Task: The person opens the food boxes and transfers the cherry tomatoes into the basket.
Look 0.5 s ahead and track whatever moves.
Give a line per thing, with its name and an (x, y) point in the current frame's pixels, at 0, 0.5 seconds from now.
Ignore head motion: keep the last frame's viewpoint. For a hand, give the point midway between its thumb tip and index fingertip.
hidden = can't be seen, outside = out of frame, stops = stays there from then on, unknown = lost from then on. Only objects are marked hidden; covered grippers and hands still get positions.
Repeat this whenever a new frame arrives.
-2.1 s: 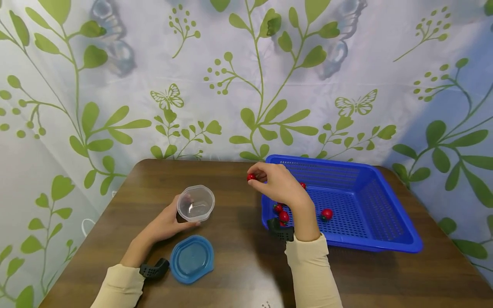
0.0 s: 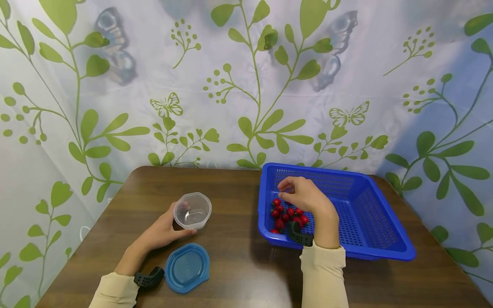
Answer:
right hand: (282, 193) (274, 185)

